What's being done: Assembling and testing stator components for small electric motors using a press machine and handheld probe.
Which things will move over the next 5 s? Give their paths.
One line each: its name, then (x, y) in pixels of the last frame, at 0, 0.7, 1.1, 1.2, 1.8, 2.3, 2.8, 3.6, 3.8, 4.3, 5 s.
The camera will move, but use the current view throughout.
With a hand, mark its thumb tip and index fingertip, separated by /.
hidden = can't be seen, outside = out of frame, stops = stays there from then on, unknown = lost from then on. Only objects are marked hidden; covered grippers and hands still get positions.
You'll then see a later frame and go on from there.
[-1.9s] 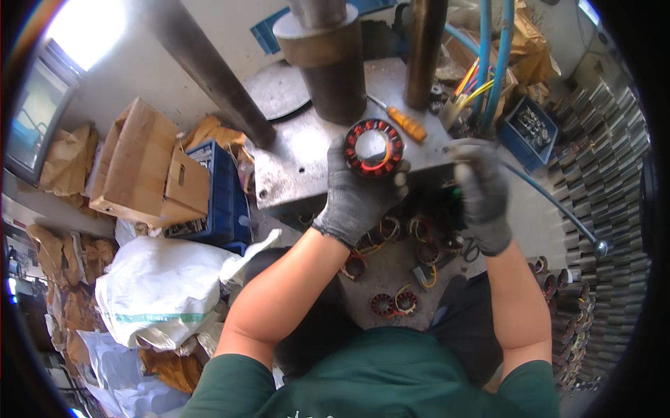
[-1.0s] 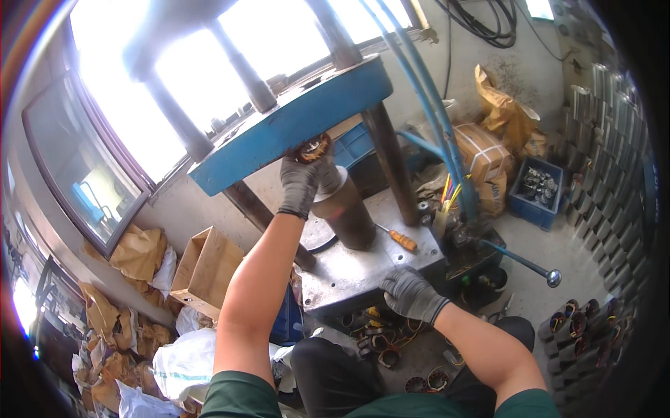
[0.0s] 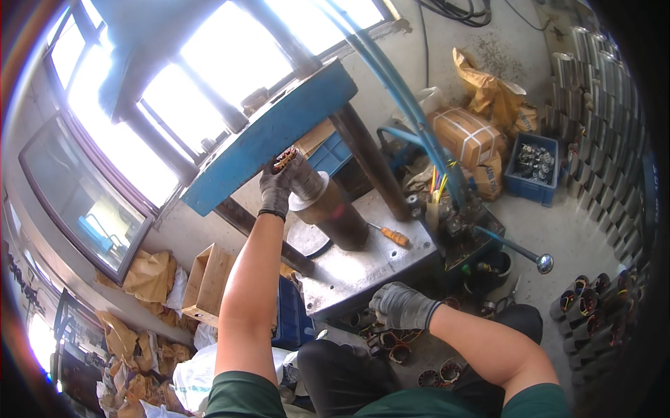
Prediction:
shiny steel motor housing: hidden hidden hidden hidden hidden (342, 399) (251, 351) (313, 145) (309, 136) (285, 127) (266, 135)
blue press lever with ball knob: (511, 245) (511, 245) (511, 245) (511, 245) (540, 213) (504, 191) (486, 203) (501, 160) (500, 161) (503, 161) (491, 208)
left hand: (298, 160)/(282, 153) (302, 166)/(280, 152) (297, 252)/(284, 234) (303, 314)/(298, 298) (365, 386)/(356, 379) (337, 390)/(335, 388) (236, 362)/(254, 341) (323, 171)/(288, 132) (319, 161)/(285, 124) (298, 135)/(278, 121) (283, 138)/(257, 139)
right hand: (379, 316)/(376, 308) (382, 320)/(379, 312) (415, 306)/(403, 297) (431, 300)/(417, 289) (582, 236)/(587, 207) (523, 141)/(530, 122) (503, 144)/(507, 123) (495, 152)/(508, 122) (494, 153)/(507, 123) (496, 154)/(507, 126) (505, 146)/(505, 131)

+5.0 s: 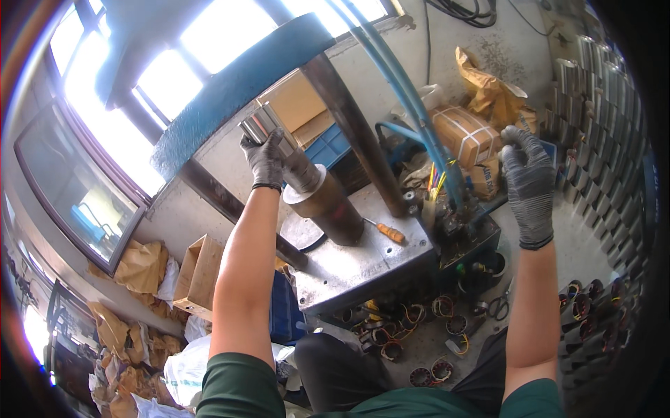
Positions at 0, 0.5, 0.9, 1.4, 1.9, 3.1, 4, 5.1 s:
shiny steel motor housing: (263, 125) (265, 125) (271, 125) (286, 127) stops
blue press lever with ball knob: (490, 208) (496, 215) (500, 223) (506, 232) (488, 237) stops
left hand: (280, 129)/(254, 129) (284, 128)/(259, 128) (291, 132)/(257, 133) (311, 149)/(290, 149) stops
right hand: (508, 147)/(508, 132) (509, 166)/(507, 145) (520, 195)/(516, 180) (532, 242)/(529, 223) (274, 143)/(304, 98) (266, 130)/(281, 97) (264, 124)/(280, 95) (270, 129)/(289, 100)

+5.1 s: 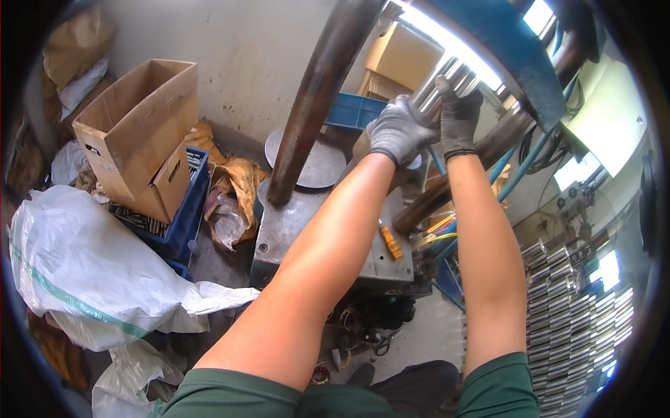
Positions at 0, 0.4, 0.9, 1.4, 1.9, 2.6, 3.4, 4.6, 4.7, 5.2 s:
shiny steel motor housing: (442, 90) (440, 91) (426, 87) (421, 84) (419, 82) (417, 87) (416, 87) (405, 105) (404, 106) (401, 115)
blue press lever with ball knob: (451, 299) (451, 299) (459, 313) (447, 325) (450, 323) (470, 297) (443, 326) (446, 323) stops
left hand: (439, 134)/(405, 103) (442, 139)/(417, 100) (425, 129)/(401, 100) (423, 126)/(399, 98) (422, 126)/(396, 98) (424, 125)/(398, 94) (419, 130)/(396, 89) (417, 118)/(394, 91) stops
right hand: (436, 78)/(459, 80) (457, 223)/(461, 199) (465, 361)/(467, 340) (447, 371)/(452, 371) (455, 366)/(460, 368) (515, 293)/(521, 284) (440, 374)/(447, 376) (450, 366)/(456, 371) stops

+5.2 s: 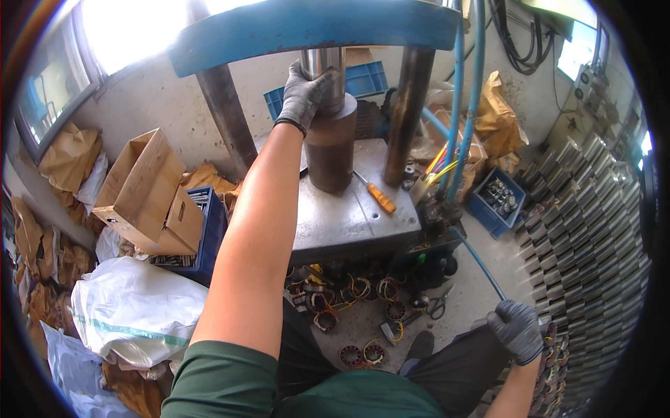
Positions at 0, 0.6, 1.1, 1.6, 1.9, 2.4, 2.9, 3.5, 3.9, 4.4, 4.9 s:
shiny steel motor housing: (323, 77) (324, 80) (324, 82) (324, 82) (325, 83) (325, 83) (325, 83) (324, 82) (326, 87) (336, 215) (318, 204)
blue press lever with ball knob: (482, 265) (485, 262) (485, 259) (486, 260) (486, 260) (486, 259) (486, 258) (499, 205) (502, 214) (515, 265) (515, 265)
left hand: (340, 73)/(312, 63) (338, 73)/(314, 68) (337, 76)/(314, 70) (340, 77)/(314, 74) (338, 77)/(315, 69) (338, 77)/(315, 70) (339, 77)/(315, 70) (340, 76)/(308, 55) (348, 96)/(314, 75) (335, 210)/(328, 205) (289, 176)/(272, 181)
right hand: (491, 317)/(500, 318) (501, 313)/(499, 307) (503, 312)/(499, 303) (504, 313)/(499, 303) (502, 315)/(499, 306) (504, 313)/(498, 303) (508, 309)/(502, 301) (527, 142)/(533, 138) (537, 164)/(537, 160) (415, 265)/(421, 232) (333, 239)/(342, 193)

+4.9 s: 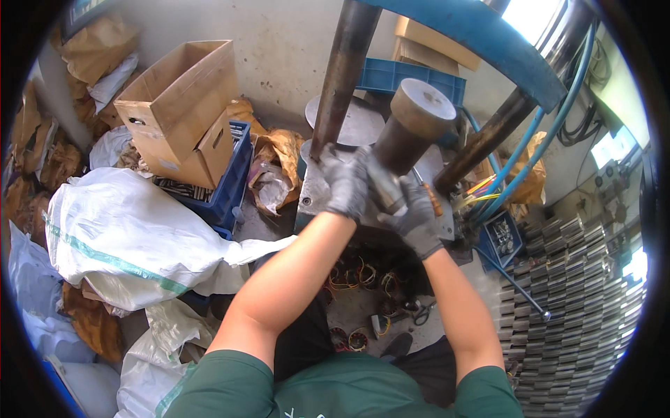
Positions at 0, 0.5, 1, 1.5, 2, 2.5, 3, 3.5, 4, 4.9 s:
shiny steel motor housing: (379, 184) (383, 194) (374, 184) (376, 187) (415, 262) (476, 317) (484, 372) hidden hidden hidden
gray steel spacer sleeve: hidden hidden (472, 137) (444, 88) stops
red-wound stator with lead wires: (337, 338) (337, 338) (337, 338) (337, 338) (337, 338) (337, 338) (337, 338) (337, 338) (339, 339) (341, 321)
left hand: (368, 147)/(340, 144) (363, 162)/(357, 151) (363, 160)/(358, 153) (363, 162)/(358, 151) (420, 259)/(440, 250) (414, 299)/(437, 288) (393, 304)/(410, 293) (374, 303)/(388, 292) (325, 331)/(329, 328) (332, 327)/(341, 318)
right hand: (378, 222)/(401, 182) (389, 236)/(408, 191) (454, 163)/(481, 134) (433, 110)/(457, 100) (433, 248)/(422, 256) (482, 319)/(478, 327) (487, 374)/(484, 372) (501, 363)/(501, 359) (447, 303)/(448, 293) (417, 306)/(414, 296)

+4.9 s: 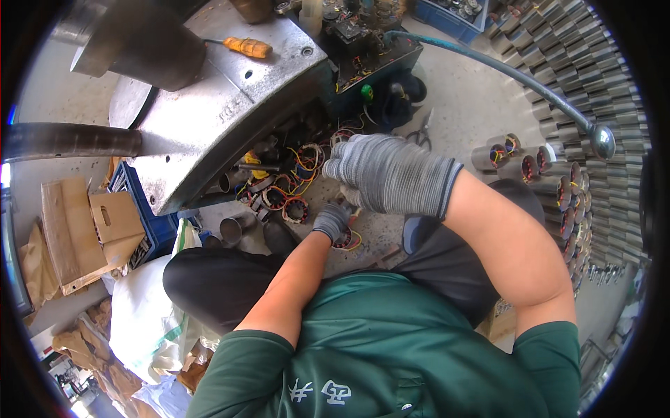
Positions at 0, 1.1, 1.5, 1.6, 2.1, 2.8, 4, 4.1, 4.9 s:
red-wound stator with lead wires: (345, 239) (327, 214) (319, 176) (281, 171) (179, 149) (168, 169) (70, 199) stops
left hand: (344, 218)/(346, 203) (331, 217)/(325, 208) (329, 186)/(314, 138) (318, 170)/(298, 111) (282, 121)/(259, 81) (230, 110)/(240, 109) (140, 136)/(164, 96) (127, 145)/(169, 98) (119, 166)/(152, 108)
right hand: (352, 186)/(341, 172) (349, 169)/(345, 156) (340, 106)/(337, 90) (326, 86)/(323, 83) (290, 125)/(286, 93) (285, 119)/(284, 102) (268, 95)/(256, 78) (286, 97)/(261, 80) (280, 50)/(276, 47)

